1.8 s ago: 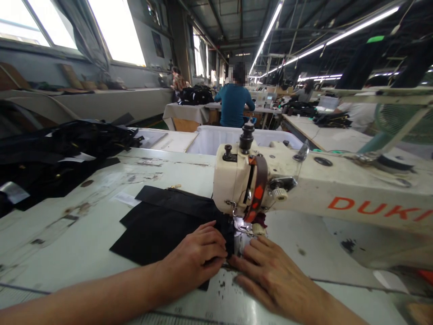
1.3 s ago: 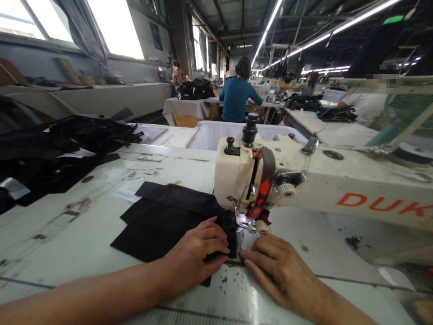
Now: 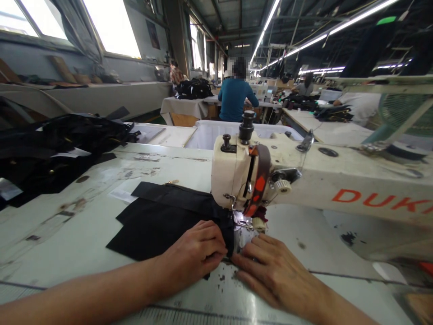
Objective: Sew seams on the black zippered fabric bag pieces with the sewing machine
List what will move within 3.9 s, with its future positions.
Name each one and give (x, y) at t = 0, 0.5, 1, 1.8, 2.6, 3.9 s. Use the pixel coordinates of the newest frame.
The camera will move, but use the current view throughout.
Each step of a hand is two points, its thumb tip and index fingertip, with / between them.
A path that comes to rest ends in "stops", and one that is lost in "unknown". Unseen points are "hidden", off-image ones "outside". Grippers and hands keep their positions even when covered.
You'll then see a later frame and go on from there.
left hand: (226, 254)/(229, 258) (224, 252)/(230, 257) (221, 256)/(230, 256) (224, 251)/(227, 254) (224, 252)/(229, 253) (217, 257)/(229, 258)
right hand: (240, 275)/(234, 265) (241, 278)/(233, 269) (246, 259)/(241, 256) (239, 269)/(233, 264) (243, 253)/(230, 254) (246, 262)/(227, 253)

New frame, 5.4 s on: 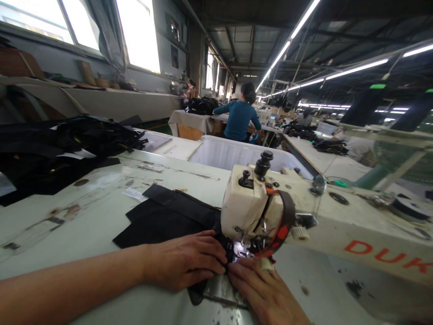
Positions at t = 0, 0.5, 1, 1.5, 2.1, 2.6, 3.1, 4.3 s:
black zippered fabric bag piece: (175, 227) (177, 222) (180, 217) (180, 219) (180, 217) (181, 213) (165, 248) outside
left hand: (211, 276)/(229, 276) (214, 270)/(229, 271) (217, 262)/(230, 265) (218, 262)/(233, 267) (218, 252)/(232, 262) (220, 249)/(227, 252) (192, 239)/(192, 213) outside
right hand: (245, 292)/(230, 277) (245, 282)/(230, 267) (246, 277)/(230, 263) (257, 276)/(240, 258) (255, 277)/(232, 254) (254, 280)/(237, 260) (248, 281)/(239, 261) outside

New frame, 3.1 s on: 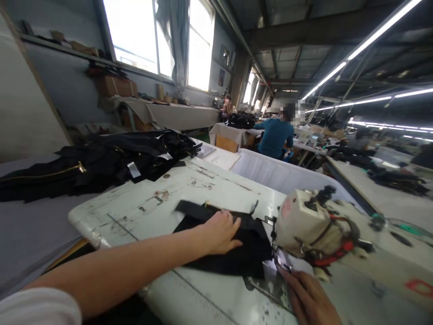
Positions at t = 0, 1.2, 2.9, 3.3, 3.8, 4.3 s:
black zippered fabric bag piece: (223, 240) outside outside outside outside outside
left hand: (245, 240)/(244, 219) (247, 304)/(231, 320) outside outside outside outside
right hand: (293, 296)/(283, 275) (267, 304)/outside unknown

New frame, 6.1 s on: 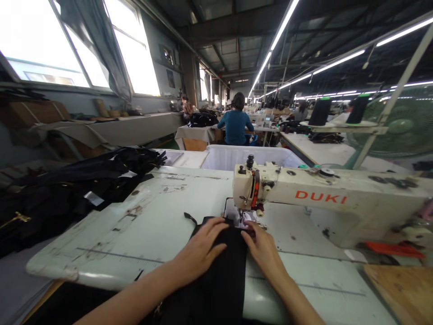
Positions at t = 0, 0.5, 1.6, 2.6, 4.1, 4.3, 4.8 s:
black zippered fabric bag piece: (216, 274) (219, 263) (222, 252) (222, 241) stops
left hand: (220, 239)/(224, 221) (227, 229)/(234, 230) (238, 236)/(241, 234) (240, 235)/(242, 231) stops
right hand: (245, 232)/(244, 223) (254, 244)/(247, 233) (250, 246)/(240, 235) (252, 239)/(243, 230) (252, 237)/(243, 229) (251, 239)/(243, 234) (250, 240)/(242, 231)

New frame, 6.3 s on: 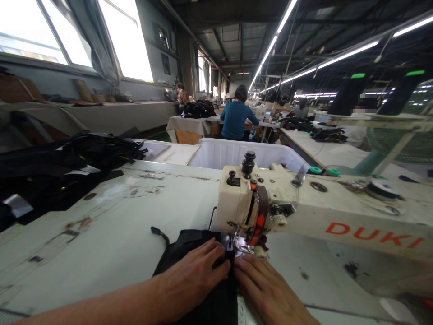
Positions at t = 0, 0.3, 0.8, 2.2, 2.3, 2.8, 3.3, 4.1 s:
black zippered fabric bag piece: (198, 284) (195, 288) (196, 288) (194, 277) (194, 279) (183, 320) outside outside
left hand: (225, 272)/(230, 271) (224, 278)/(232, 268) (224, 282)/(234, 270) (225, 260)/(233, 260) (226, 260)/(234, 259) (224, 263)/(232, 254) outside outside
right hand: (246, 282)/(232, 269) (247, 280)/(234, 271) (250, 280)/(234, 272) (244, 274)/(235, 250) (245, 275)/(236, 251) (244, 274)/(241, 270) outside outside

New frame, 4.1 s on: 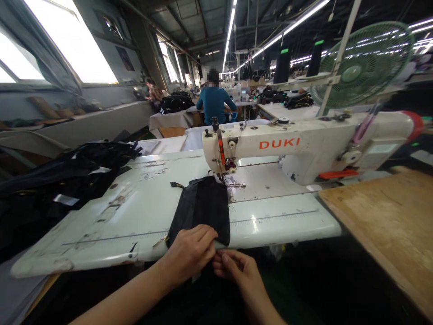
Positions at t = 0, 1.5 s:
left hand: (211, 240)/(218, 239) (219, 249)/(226, 243)
right hand: (223, 255)/(216, 251) (223, 244)/(223, 248)

